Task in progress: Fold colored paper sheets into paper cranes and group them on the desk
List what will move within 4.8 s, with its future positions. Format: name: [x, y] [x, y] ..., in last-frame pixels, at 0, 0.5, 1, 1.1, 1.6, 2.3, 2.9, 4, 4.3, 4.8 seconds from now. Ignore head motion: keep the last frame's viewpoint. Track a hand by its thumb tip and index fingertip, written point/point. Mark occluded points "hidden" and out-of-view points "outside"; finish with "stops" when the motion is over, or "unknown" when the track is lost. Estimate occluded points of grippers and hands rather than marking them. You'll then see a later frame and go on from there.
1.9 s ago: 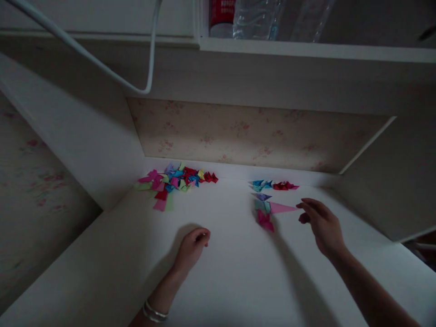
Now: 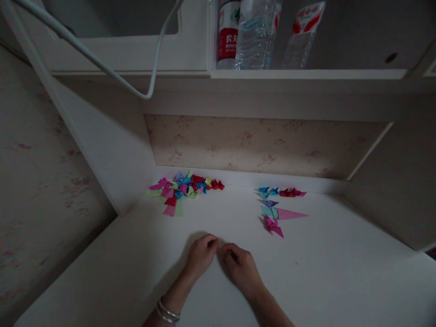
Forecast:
pink paper crane: [184, 188] [184, 188] [184, 188] [184, 188] [184, 188] hidden hidden [233, 234] stops
left hand: [218, 239]/[221, 245] [219, 240]/[222, 245] [219, 240]/[222, 246] [219, 240]/[222, 247] [209, 221]/[211, 227] [182, 191]/[185, 184] [183, 188]/[185, 187] [227, 231]/[229, 234] stops
right hand: [227, 252]/[220, 253] [227, 252]/[220, 255] [227, 252]/[219, 255] [226, 252]/[219, 255] [231, 244]/[226, 247] [231, 241]/[227, 245] [230, 241]/[227, 246] [236, 235]/[230, 235] [235, 235]/[229, 235] [236, 233]/[232, 237]

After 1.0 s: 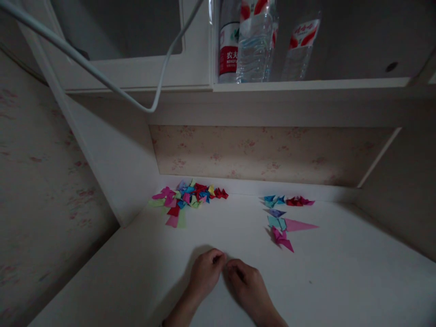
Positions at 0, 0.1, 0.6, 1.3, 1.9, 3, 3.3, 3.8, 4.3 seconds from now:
pink paper crane: [187, 198] [187, 198] [187, 198] hidden hidden [239, 248] [237, 251] stops
left hand: [224, 255]/[227, 262] [224, 255]/[227, 263] [213, 233]/[215, 239] [185, 201]/[188, 194] [186, 198]/[188, 196] [232, 245]/[234, 248] [231, 246]/[233, 249] [230, 244]/[231, 248] [229, 244]/[230, 247]
right hand: [232, 269]/[225, 272] [232, 268]/[225, 272] [237, 259]/[231, 263] [236, 257]/[233, 261] [236, 256]/[233, 261] [242, 249]/[235, 249] [241, 250]/[234, 249] [242, 247]/[237, 251] [244, 247]/[239, 251]

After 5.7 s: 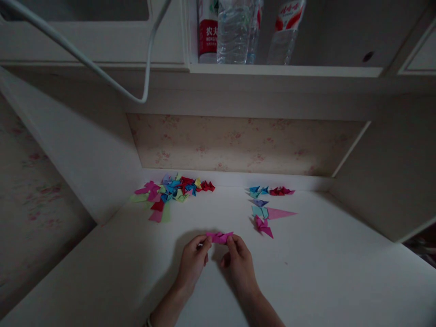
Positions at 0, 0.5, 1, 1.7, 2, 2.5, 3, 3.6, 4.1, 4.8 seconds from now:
pink paper crane: [220, 238] [219, 238] [219, 238] [219, 237] [232, 210] [267, 193] [266, 196] stops
left hand: [212, 236]/[213, 240] [213, 237]/[214, 241] [213, 238]/[215, 243] [214, 234]/[213, 233] [228, 207]/[226, 208] [261, 191]/[264, 194] [263, 192]/[262, 195] [253, 187]/[253, 190] [214, 240]/[212, 245] [210, 242]/[209, 248]
right hand: [229, 236]/[224, 239] [229, 236]/[224, 241] [229, 236]/[225, 244] [233, 235]/[227, 242] [231, 234]/[225, 241] [225, 240]/[218, 245] [216, 246]/[210, 250] [222, 240]/[215, 247] [223, 239]/[217, 246] [220, 244]/[216, 250]

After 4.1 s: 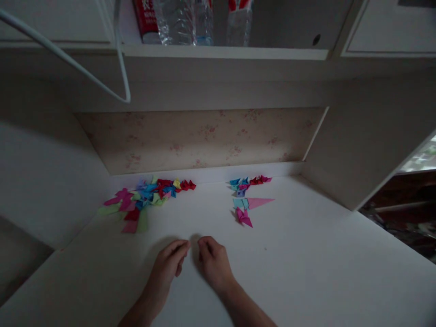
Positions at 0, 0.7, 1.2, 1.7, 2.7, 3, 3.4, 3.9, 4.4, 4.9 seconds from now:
left hand: [191, 244]/[191, 249] [186, 247]/[187, 253] [185, 248]/[186, 254] [186, 249]/[186, 255] [187, 249]/[188, 254] [186, 248]/[187, 254] [186, 247]/[186, 255] [187, 248]/[187, 255] [188, 249]/[186, 256] [186, 246]/[177, 260]
right hand: [201, 241]/[196, 249] [198, 247]/[195, 253] [196, 247]/[194, 253] [196, 248]/[194, 255] [194, 250]/[192, 256] [194, 250]/[192, 257] [195, 249]/[193, 256] [195, 249]/[193, 257] [194, 251]/[192, 258] [177, 218]/[176, 216]

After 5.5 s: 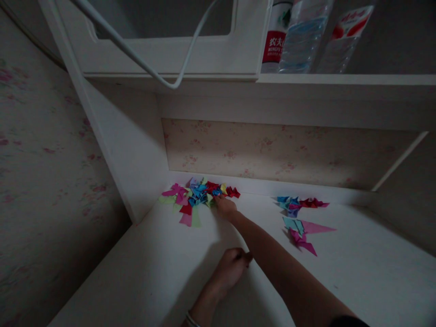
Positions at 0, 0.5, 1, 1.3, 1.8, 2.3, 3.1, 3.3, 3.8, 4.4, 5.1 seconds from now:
light green paper crane: [211, 201] [211, 201] [212, 199] [224, 214] [258, 264] [256, 266] [262, 258] stops
left hand: [251, 254]/[248, 266] [252, 257]/[251, 267] [252, 259]/[251, 268] [237, 238]/[234, 244] [250, 252]/[250, 245] [247, 247]/[245, 249] [250, 251]/[246, 249] stops
right hand: [218, 205]/[214, 200] [217, 207]/[217, 205] [219, 208]/[217, 205] [230, 221]/[228, 224] [261, 270]/[256, 278] [260, 268]/[255, 273] [268, 256]/[260, 253] [269, 256]/[262, 255] [270, 256]/[263, 259] [269, 256]/[261, 254] [270, 254]/[264, 252]

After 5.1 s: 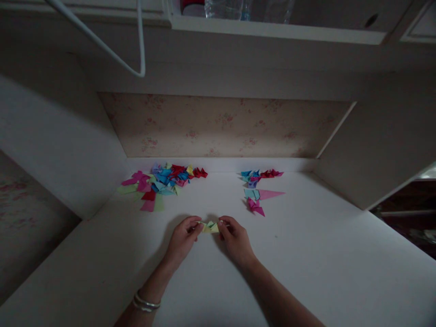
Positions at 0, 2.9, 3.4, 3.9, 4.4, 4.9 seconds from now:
light green paper crane: [211, 227] [288, 173] stops
left hand: [204, 224]/[202, 220] [199, 217]/[198, 222] [201, 222]/[202, 227] [202, 225]/[204, 227] [201, 224]/[203, 226] [167, 205]/[165, 206]

